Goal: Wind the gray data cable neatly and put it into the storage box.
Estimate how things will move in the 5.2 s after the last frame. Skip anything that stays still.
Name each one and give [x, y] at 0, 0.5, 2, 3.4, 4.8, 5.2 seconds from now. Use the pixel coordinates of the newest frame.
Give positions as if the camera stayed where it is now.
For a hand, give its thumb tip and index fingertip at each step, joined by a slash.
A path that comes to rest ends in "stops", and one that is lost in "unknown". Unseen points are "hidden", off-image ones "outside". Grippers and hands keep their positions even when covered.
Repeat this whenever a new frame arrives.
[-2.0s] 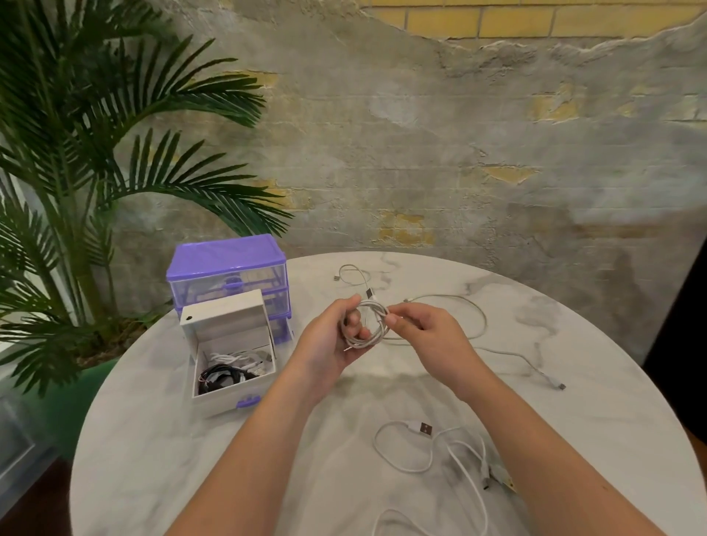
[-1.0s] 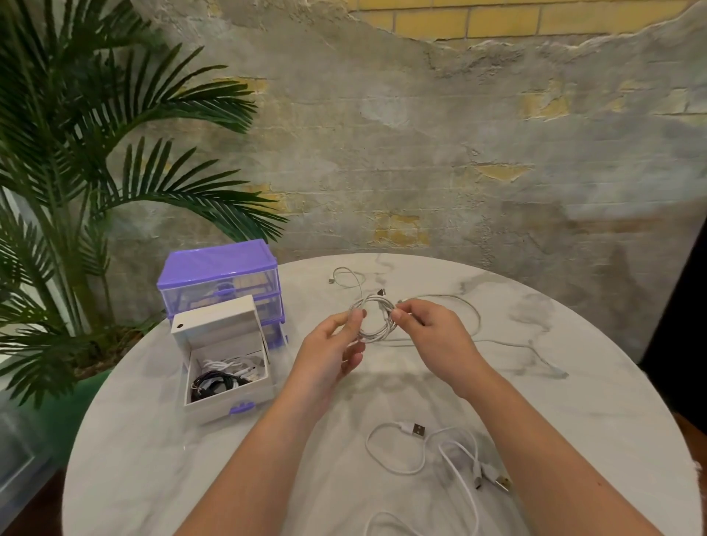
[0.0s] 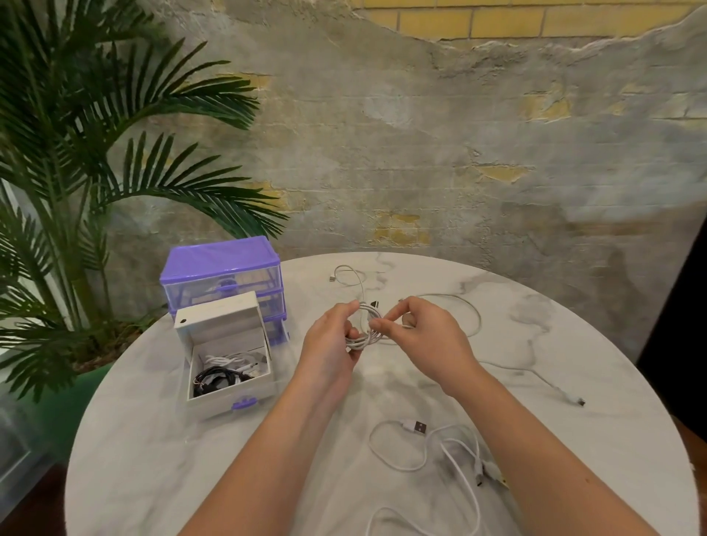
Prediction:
gray data cable: [366, 327] [371, 332] [364, 356] [374, 359] [377, 337] [373, 331]
left hand: [360, 305]/[358, 315] [358, 315]/[366, 320] [365, 325]/[370, 337] [376, 325]/[380, 341] [368, 309]/[374, 322] [359, 300]/[368, 317]
right hand: [372, 316]/[389, 323] [386, 313]/[386, 316] [370, 326]/[371, 329] [404, 315]/[389, 310] [429, 291]/[409, 293] [391, 321]/[363, 324]

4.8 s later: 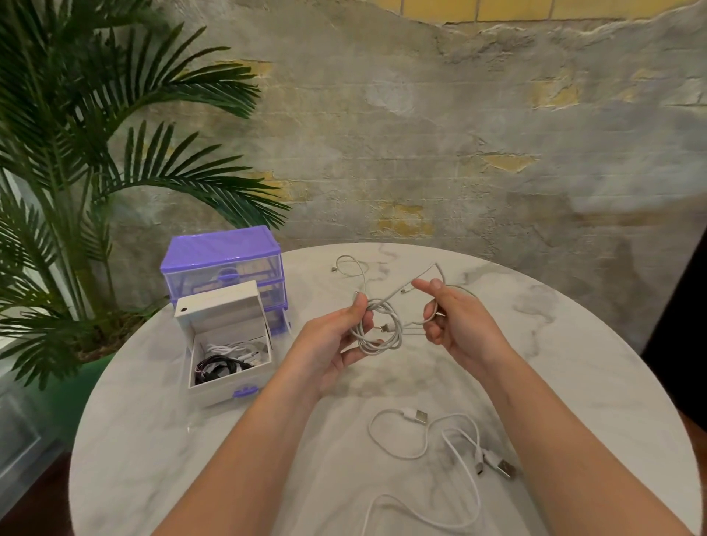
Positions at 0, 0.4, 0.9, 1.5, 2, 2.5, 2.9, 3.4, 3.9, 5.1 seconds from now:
gray data cable: [379, 326] [375, 320] [353, 303] [331, 287] [356, 297] [376, 304] [376, 309] [381, 318] [372, 314] [381, 313]
left hand: [369, 298]/[376, 311] [360, 289]/[369, 306] [334, 280]/[345, 289] [305, 268]/[316, 275] [333, 282]/[346, 283] [363, 294]/[378, 298] [363, 285]/[376, 307] [357, 300]/[378, 316] [357, 295]/[363, 296] [368, 305]/[374, 305]
right hand: [431, 280]/[411, 282] [392, 310]/[365, 313] [382, 344]/[376, 322] [441, 335]/[426, 331] [365, 323]/[373, 301] [397, 294]/[396, 301] [392, 293]/[394, 298] [398, 290]/[391, 296] [407, 295]/[396, 280] [423, 286]/[408, 288]

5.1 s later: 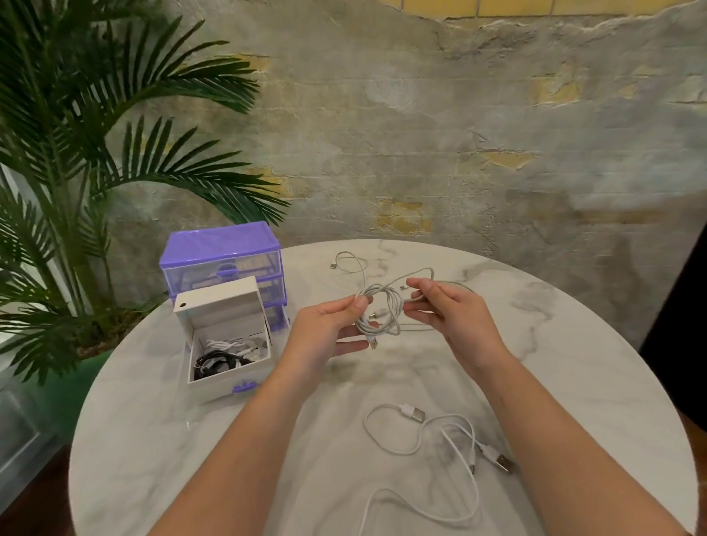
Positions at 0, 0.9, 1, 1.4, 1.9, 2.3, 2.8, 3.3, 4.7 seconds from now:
gray data cable: [380, 309] [383, 305] [376, 304] [352, 290] [360, 299] [361, 292] [365, 322] [359, 314] [357, 308]
left hand: [368, 301]/[374, 301] [366, 292]/[366, 293] [362, 290]/[361, 289] [339, 277]/[345, 280] [345, 285]/[344, 284] [346, 284]/[346, 281] [361, 334]/[364, 317] [336, 286]/[355, 306] [373, 314]/[372, 297]
right hand: [422, 282]/[408, 284] [370, 332]/[368, 300] [372, 333]/[372, 301] [390, 351]/[394, 322] [405, 343]/[403, 337] [383, 317]/[383, 311] [395, 312]/[380, 298] [381, 319]/[388, 318] [377, 311]/[378, 325]

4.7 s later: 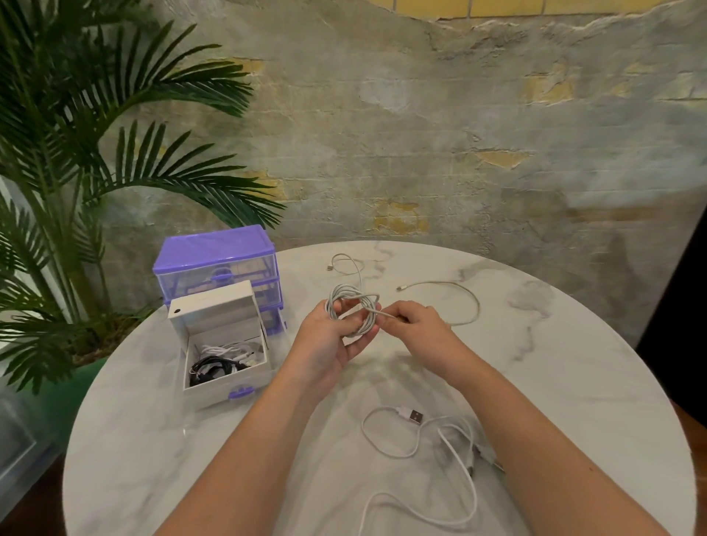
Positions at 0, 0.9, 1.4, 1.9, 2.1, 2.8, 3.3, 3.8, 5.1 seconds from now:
gray data cable: [352, 311] [343, 311] [342, 308] [353, 310] [351, 308] [365, 301] [365, 303] [372, 319] [371, 326]
left hand: [368, 317]/[367, 300] [351, 330]/[337, 308] [350, 325]/[335, 306] [356, 331]/[345, 309] [364, 328]/[345, 305] [353, 295]/[362, 300] [355, 301]/[360, 301] [368, 306]/[372, 322] [373, 298]/[372, 317]
right hand: [373, 313]/[374, 327] [383, 320]/[373, 325] [390, 302]/[385, 308] [378, 314]/[374, 310] [377, 310]/[370, 305] [393, 297]/[382, 289] [363, 314]/[376, 299] [377, 322]/[388, 295] [372, 339]/[376, 339]

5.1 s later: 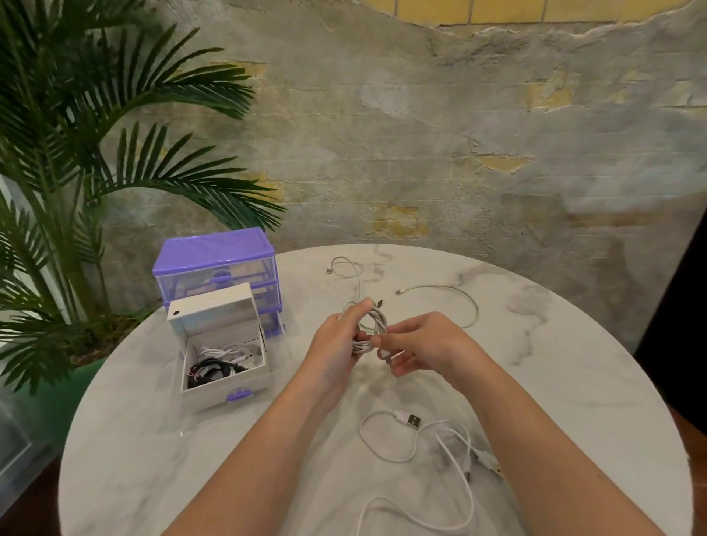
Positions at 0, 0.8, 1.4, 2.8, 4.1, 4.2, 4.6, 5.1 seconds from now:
gray data cable: [370, 329] [345, 315] [355, 315] [233, 350] stops
left hand: [372, 301]/[370, 320] [342, 280]/[344, 302] [325, 286]/[347, 314] [188, 361]/[181, 353] [178, 356]/[182, 357] [187, 360]/[186, 358] [190, 364]/[184, 356] [188, 362]/[180, 347]
right hand: [371, 342]/[374, 343] [356, 345]/[359, 330] [365, 324]/[362, 327] [230, 341]/[238, 346] [190, 347]/[229, 333] [178, 353]/[226, 336] [190, 355]/[219, 327] [190, 359]/[222, 332]

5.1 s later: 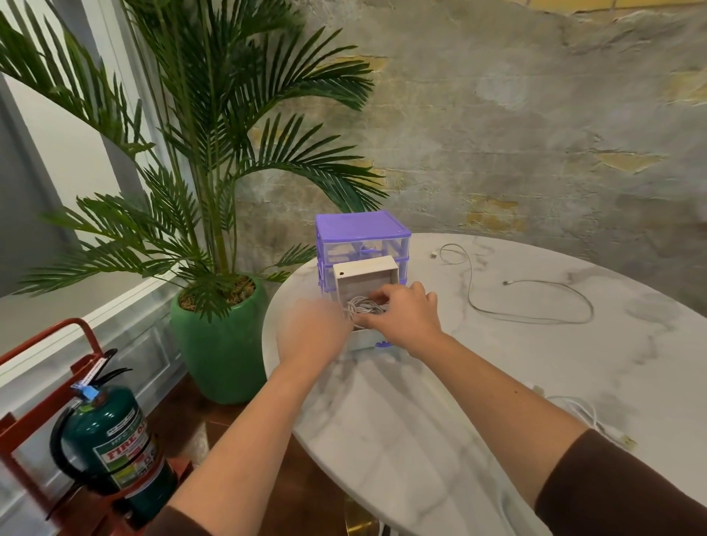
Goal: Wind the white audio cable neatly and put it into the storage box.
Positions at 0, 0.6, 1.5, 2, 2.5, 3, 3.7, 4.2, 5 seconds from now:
short white USB cable: [572, 403] [572, 403] [586, 384] [555, 334] [549, 320] [540, 299] [517, 288] [542, 301] [529, 310]
long white USB cable: [503, 508] [503, 508] [550, 497] [584, 442] [596, 440] [626, 413] stops
left hand: [350, 313]/[338, 301] [436, 309]/[433, 308] [506, 371]/[492, 371] [506, 325]/[494, 340] [503, 320]/[513, 327] [478, 294]/[504, 305] [443, 272]/[465, 266] [483, 290]/[507, 294] [472, 292]/[468, 315]
right hand: [352, 310]/[370, 294] [472, 322]/[475, 328] [565, 394]/[565, 386] [536, 342]/[531, 339] [519, 324]/[516, 309] [505, 323]/[499, 313] [501, 304]/[487, 301] [508, 301]/[500, 307] [486, 317]/[485, 309]

